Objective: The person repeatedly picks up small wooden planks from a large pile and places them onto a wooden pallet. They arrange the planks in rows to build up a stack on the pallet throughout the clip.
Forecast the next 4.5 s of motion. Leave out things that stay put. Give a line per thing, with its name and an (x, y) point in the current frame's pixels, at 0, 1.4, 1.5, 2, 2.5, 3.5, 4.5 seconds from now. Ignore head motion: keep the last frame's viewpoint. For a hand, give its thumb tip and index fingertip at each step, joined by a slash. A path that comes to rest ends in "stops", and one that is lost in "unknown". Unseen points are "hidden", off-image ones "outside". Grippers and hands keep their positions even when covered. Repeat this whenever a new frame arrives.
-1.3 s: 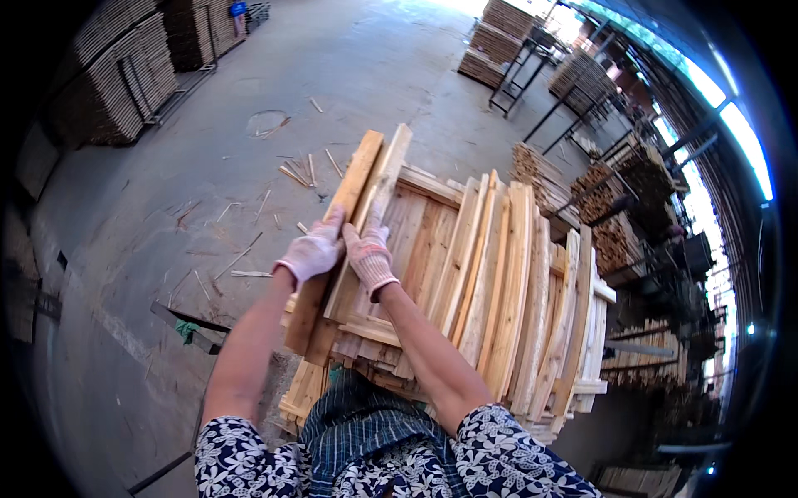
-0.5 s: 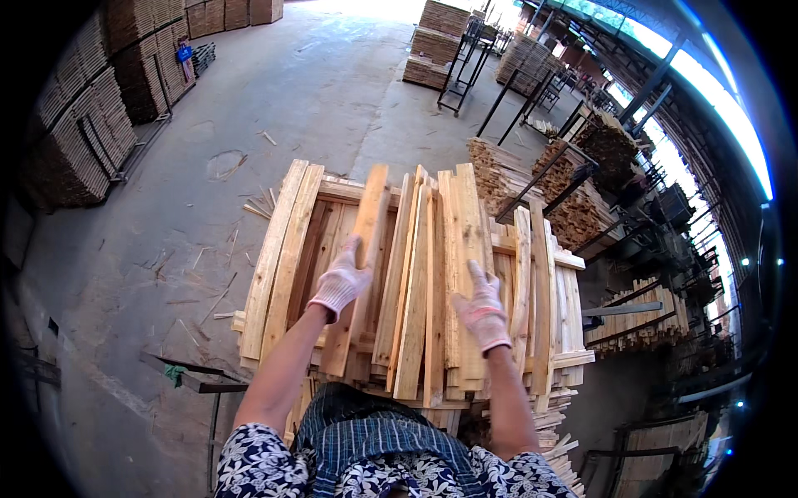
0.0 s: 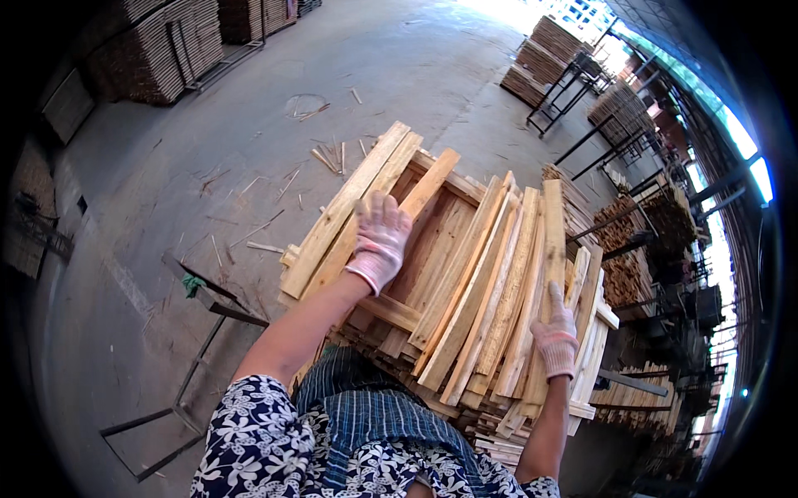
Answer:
pale straight wooden plank: (552, 286) (527, 300) (524, 300) (544, 307) stops
long brown-streaked plank: hidden (492, 295) (489, 298) (446, 283) (430, 275) (441, 273) (421, 255)
pale knotty wooden plank: hidden (480, 272) (477, 272) (440, 261) (453, 249) (407, 248) (423, 245)
left hand: (397, 234)/(403, 211) (506, 307)/(487, 251) (494, 303)/(482, 245) (457, 276)/(433, 229) (437, 285)/(435, 252) (416, 240)/(416, 216) (423, 264)/(424, 224)
right hand: (541, 323)/(556, 281) (520, 294)/(549, 286) (519, 288)/(546, 276) (542, 297)/(567, 282) (442, 252)/(448, 246) (445, 247)/(455, 234) (456, 252)/(489, 237)

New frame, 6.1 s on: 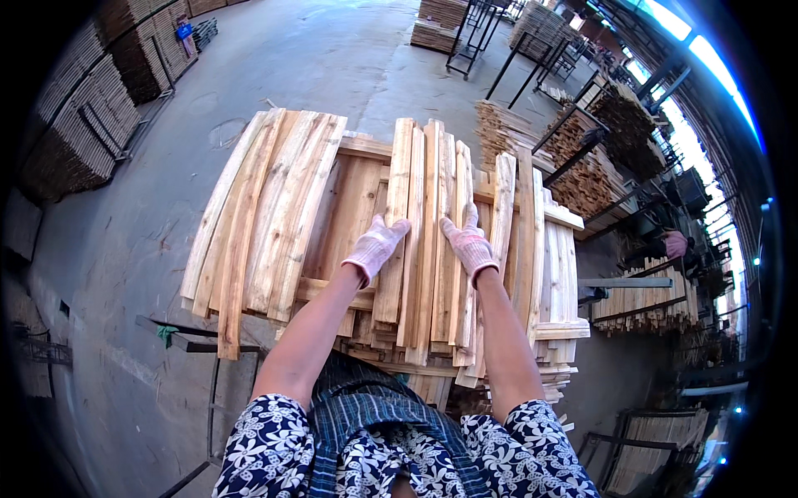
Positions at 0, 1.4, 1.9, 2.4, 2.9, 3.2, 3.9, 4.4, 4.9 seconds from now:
narrow yellowish plank: hidden (433, 242) (375, 228) (342, 219) stops
long tan wooden plank: (426, 243) (426, 243) (426, 243) (424, 242) (369, 259) (325, 237) (290, 229) (298, 224) (304, 223)
small bunch of narrow planks: (459, 243) (478, 256) (461, 243) (466, 244) (456, 242) (441, 237) (388, 229) stops
short whitish wooden plank: hidden hidden hidden hidden hidden hidden (437, 237) (437, 237) (413, 241)
left hand: (407, 223)/(377, 217) (423, 239)/(411, 198) (386, 223)/(381, 188) (439, 236)/(418, 231) (391, 260)/(368, 248) (356, 245)/(341, 228) (312, 229)/(306, 207) stops
right hand: (456, 215)/(477, 207) (459, 222)/(484, 202) (464, 245)/(488, 217) (450, 242)/(480, 203) (445, 241)/(477, 203) (434, 232)/(467, 195) (379, 229)/(405, 188) (389, 225)/(408, 205) (409, 239)/(414, 225)

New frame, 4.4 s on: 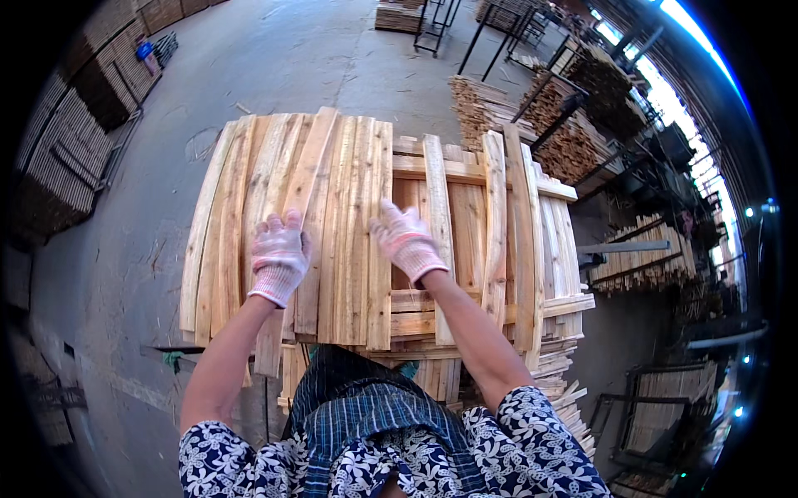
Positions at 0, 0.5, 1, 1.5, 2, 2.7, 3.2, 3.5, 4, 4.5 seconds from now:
long tan wooden plank: (291, 237) (296, 233) (277, 223) hidden hidden hidden hidden hidden hidden hidden
short whitish wooden plank: (439, 237) (411, 237) (411, 235) (411, 235) hidden hidden hidden hidden hidden hidden
curved pale knotty plank: (496, 230) (496, 230) (502, 252) (463, 236) (463, 236) hidden hidden hidden hidden hidden
long curved tan plank: (522, 237) (522, 237) (515, 269) (483, 238) (483, 238) hidden hidden hidden hidden hidden
straight white wooden plank: hidden hidden outside outside outside outside outside outside (574, 495) outside
left hand: (302, 235)/(292, 216) (300, 233)/(291, 212) (285, 225)/(276, 207) (248, 204)/(240, 188) (479, 143)/(468, 134) (559, 407)/(556, 403) (543, 465)/(540, 460) (544, 472)/(543, 460) (532, 466)/(537, 453) (533, 469)/(538, 455)
right hand: (383, 222)/(400, 199) (405, 233)/(408, 218) (516, 249)/(531, 220) (557, 259)/(568, 244) (514, 422)/(512, 421) (490, 474)/(484, 477) outside outside outside outside

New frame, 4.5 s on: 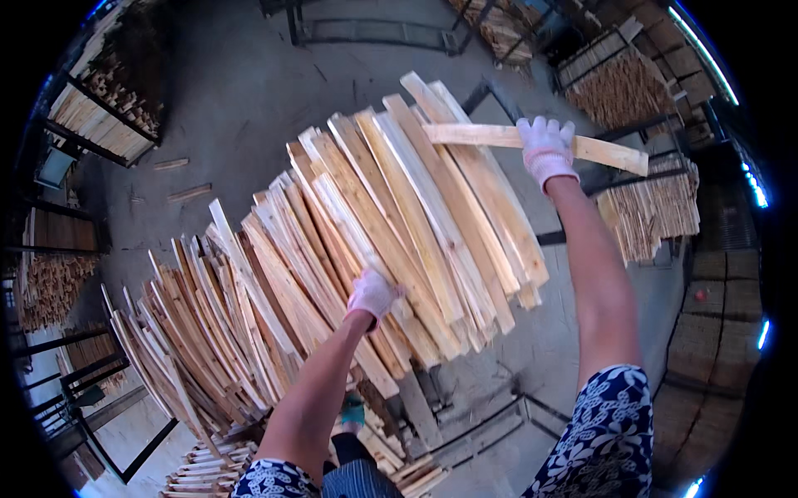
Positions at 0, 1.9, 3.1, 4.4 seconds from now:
large bundle of wooden planks: (405, 234) (409, 224) (379, 377) (167, 491)
left hand: (403, 289)/(369, 275) (404, 304)/(356, 281) (342, 454)/(338, 404) unknown
right hand: (532, 147)/(526, 127) (417, 318)/(448, 301) (409, 414)/(387, 393) unknown

